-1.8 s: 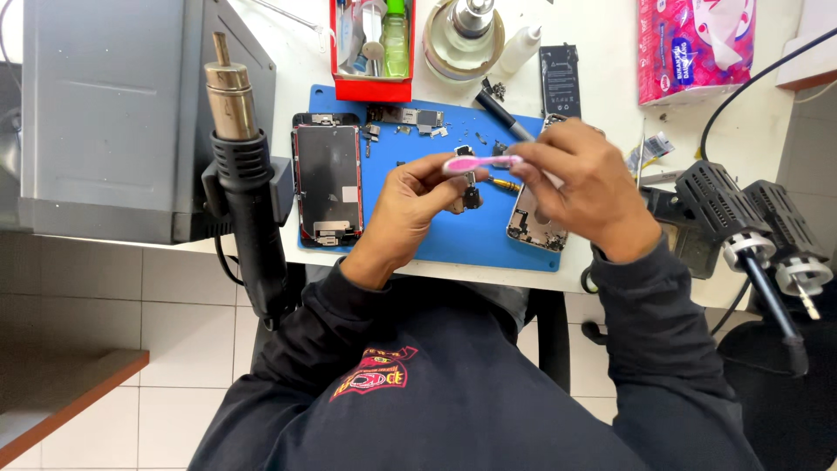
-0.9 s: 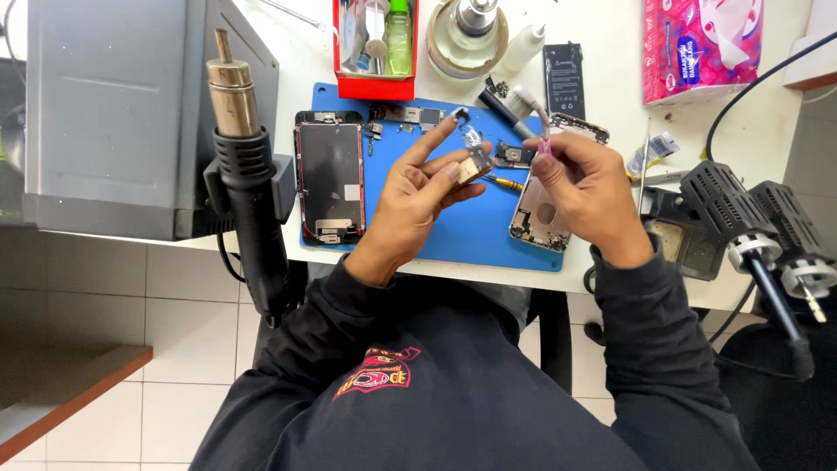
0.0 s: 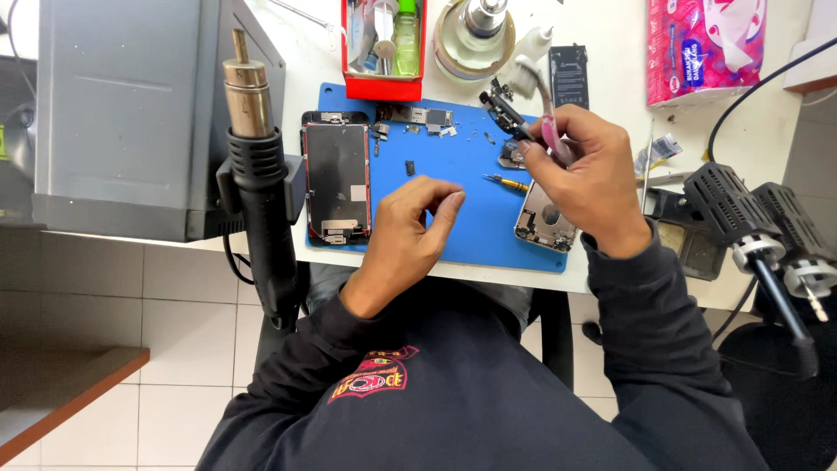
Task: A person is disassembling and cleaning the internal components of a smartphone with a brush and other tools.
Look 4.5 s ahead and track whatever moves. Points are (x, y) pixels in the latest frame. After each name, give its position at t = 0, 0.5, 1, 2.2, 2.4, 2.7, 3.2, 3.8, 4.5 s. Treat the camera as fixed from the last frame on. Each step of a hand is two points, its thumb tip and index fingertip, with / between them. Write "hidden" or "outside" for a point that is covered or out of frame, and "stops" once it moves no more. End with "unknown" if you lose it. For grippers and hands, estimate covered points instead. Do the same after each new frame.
pink and white toothbrush: (549, 124) (501, 211) (464, 111) (602, 153) (604, 156) (631, 158) (627, 168) (619, 151) (430, 189)
black charging port flex cable: (505, 114) (468, 180) (420, 124) (555, 173) (555, 171) (562, 103) stops
rose gold phone back housing: (549, 209) (549, 209) (549, 209) (562, 188) (564, 188) (561, 176) (570, 135) (566, 131) (566, 122)
left hand: (461, 194)/(467, 196) (449, 176)/(456, 172) (443, 203)/(446, 201) (522, 214)/(516, 200) (523, 214)/(523, 199) (518, 209)/(524, 193) (519, 158)/(520, 144) (530, 192)/(520, 168) (444, 218)/(433, 241)
right hand: (524, 140)/(528, 133) (501, 184)/(487, 187) (449, 123)/(442, 111) (583, 165)/(584, 153) (581, 166)/(581, 154) (597, 162)/(607, 155) (589, 169)/(602, 141) (592, 158)/(607, 143) (443, 209)/(438, 194)

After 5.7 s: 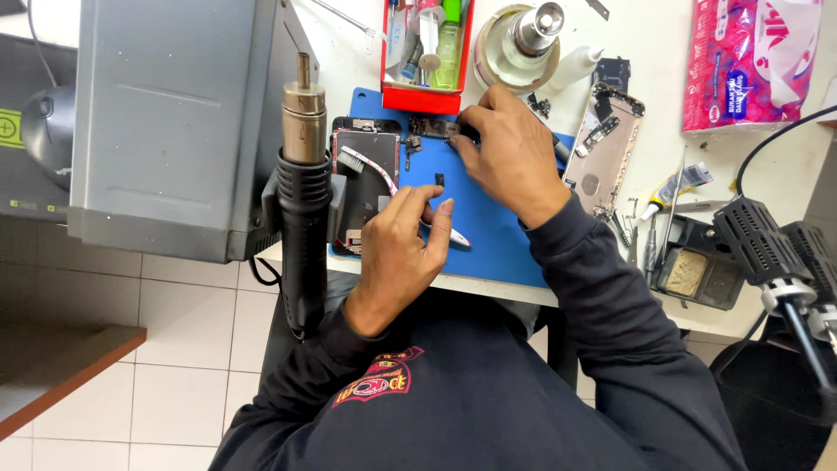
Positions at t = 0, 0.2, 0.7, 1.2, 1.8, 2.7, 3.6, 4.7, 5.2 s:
pink and white toothbrush: (395, 191) (395, 191) (395, 191) (395, 191) (395, 191) (395, 191) (439, 231) (606, 94) (597, 90)
phone logic board: (439, 128) (439, 129) (453, 132) (461, 141) (496, 170) (499, 169) (462, 169) (491, 185) (487, 186)
left hand: (447, 204)/(443, 193) (447, 203)/(442, 190) (453, 202)/(444, 190) (456, 204)/(445, 191) (453, 172)/(472, 151) (451, 176)/(465, 154) (419, 192)/(428, 162) (448, 194)/(464, 175) (445, 196)/(459, 175)
right hand: (455, 138)/(467, 128) (457, 138)/(468, 127) (462, 143)/(475, 134) (474, 158)/(475, 141) (505, 174)/(510, 175) (517, 181)/(557, 141) (422, 228)/(438, 202) (599, 127)/(599, 90) (591, 126)/(592, 88)

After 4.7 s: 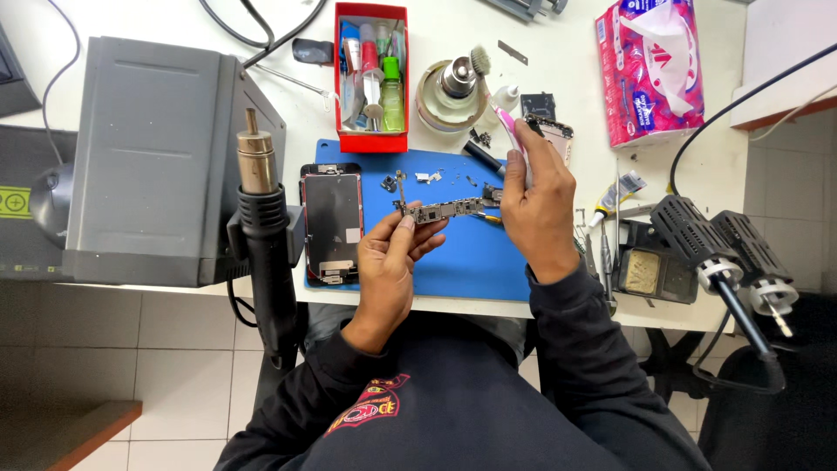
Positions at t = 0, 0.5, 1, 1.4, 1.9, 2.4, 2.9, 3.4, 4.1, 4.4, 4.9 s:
pink and white toothbrush: (504, 118) (500, 116) (519, 111) (502, 117) (513, 122) (524, 126) (514, 122) (519, 148) (497, 275) stops
phone logic board: (447, 209) (443, 211) (439, 211) (440, 216) (446, 209) (449, 194) (442, 195) (433, 205) (434, 263) (437, 260) (437, 255)
left hand: (409, 220)/(422, 203) (406, 222)/(417, 204) (405, 225)/(415, 206) (405, 226)/(414, 209) (417, 222)/(418, 208) (420, 209)/(417, 199) (415, 209)/(413, 202) (404, 221)/(402, 215) (420, 258)/(411, 236) (415, 267)/(417, 248) (422, 263)/(413, 243)
right hand: (519, 147)/(514, 119) (516, 148)/(510, 119) (536, 140)/(530, 113) (527, 146)/(515, 126) (525, 145)/(516, 122) (532, 151)/(525, 127) (528, 149)/(524, 124) (537, 175)/(523, 156) (508, 279)/(496, 267) (506, 272)/(493, 257) (508, 276)/(496, 264)

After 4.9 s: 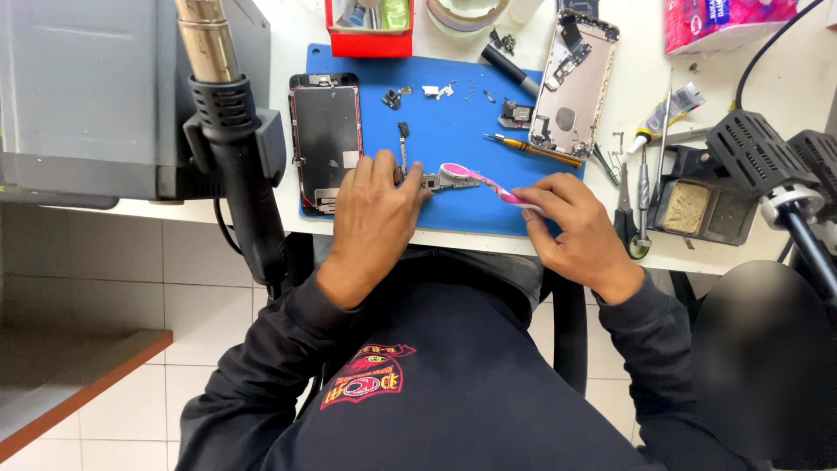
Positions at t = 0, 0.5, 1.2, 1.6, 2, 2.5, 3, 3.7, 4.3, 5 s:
pink and white toothbrush: (505, 195) (497, 194) (484, 207) (514, 190) (527, 192) (518, 194) (511, 192) (525, 191) (472, 204) (457, 195)
left hand: (427, 191)/(417, 168) (416, 196)/(410, 186) (414, 195)/(409, 192) (414, 195)/(412, 189) (417, 195)/(414, 190) (417, 195)/(415, 192) (413, 197)/(417, 188) (410, 197)/(409, 189) (404, 200)/(406, 172) (403, 203)/(368, 129)
right hand: (525, 207)/(512, 193) (533, 206)/(513, 195) (521, 220)/(499, 211) (545, 203)/(524, 196) (555, 204)/(536, 197) (545, 204)/(527, 198) (541, 204)/(523, 198) (550, 202)/(533, 196) (509, 213)/(484, 207) (489, 203)/(469, 201)

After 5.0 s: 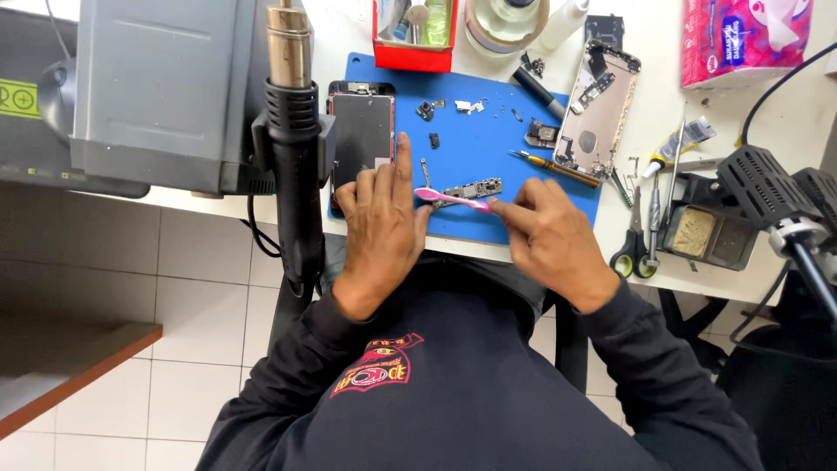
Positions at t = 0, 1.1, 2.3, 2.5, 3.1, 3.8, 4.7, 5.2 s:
pink and white toothbrush: (480, 205) (533, 204) (571, 29) (592, 18) (606, 32) (517, 207) (498, 206) (478, 186)
left hand: (427, 210)/(405, 137) (439, 208)/(431, 195) (441, 209)/(430, 198) (442, 208)/(432, 197) (444, 207)/(429, 201) (434, 205)/(429, 196) (427, 210)/(416, 186) (431, 213)/(407, 168)
right hand: (512, 214)/(492, 212) (551, 218)/(536, 213) (582, 73)/(569, 48) (600, 64)/(590, 34) (611, 73)/(611, 38) (550, 219)/(529, 212) (530, 210)/(511, 212) (508, 194)/(489, 193)

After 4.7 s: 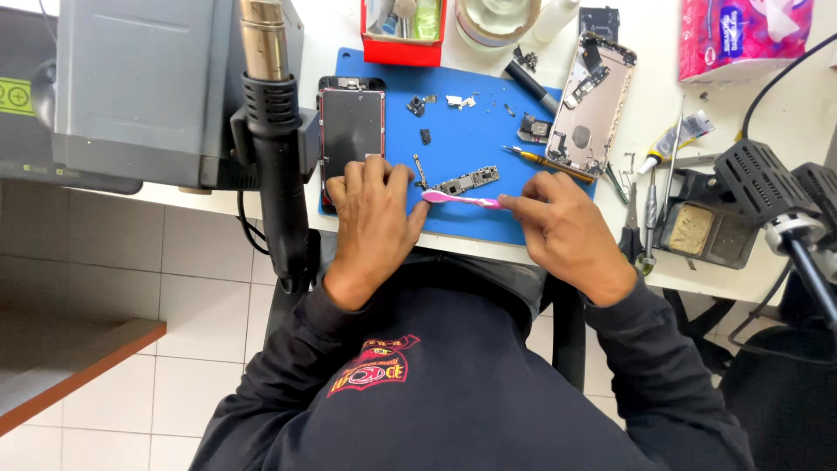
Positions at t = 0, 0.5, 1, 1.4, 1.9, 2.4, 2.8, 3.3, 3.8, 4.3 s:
pink and white toothbrush: (488, 203) (469, 183) (507, 198) (524, 196) (516, 191) (538, 190) (556, 208) stops
phone logic board: (464, 182) (458, 183) (461, 185) (459, 186) (464, 184) (523, 181) hidden hidden hidden hidden
white tissue sheet: (779, 18) (779, 18) (779, 18) (779, 18) (779, 18) (779, 18) (779, 18) (779, 18) outside outside
left hand: (420, 207)/(407, 183) (423, 210)/(399, 165) (443, 209)/(430, 191) (440, 205)/(425, 200) (444, 208)/(427, 198) (543, 209)/(528, 188) (628, 174)/(618, 153) (668, 144)/(656, 125) (664, 147)/(657, 129) (639, 138)/(641, 105)
right hand: (523, 208)/(503, 210) (501, 192)/(481, 191) (530, 209)/(519, 204) (551, 207)/(538, 206) (537, 208)/(530, 200) (550, 210)/(556, 188) (720, 92)/(788, 52) (749, 39)/(817, 10) (746, 43)/(773, 27) (803, 68)/outside

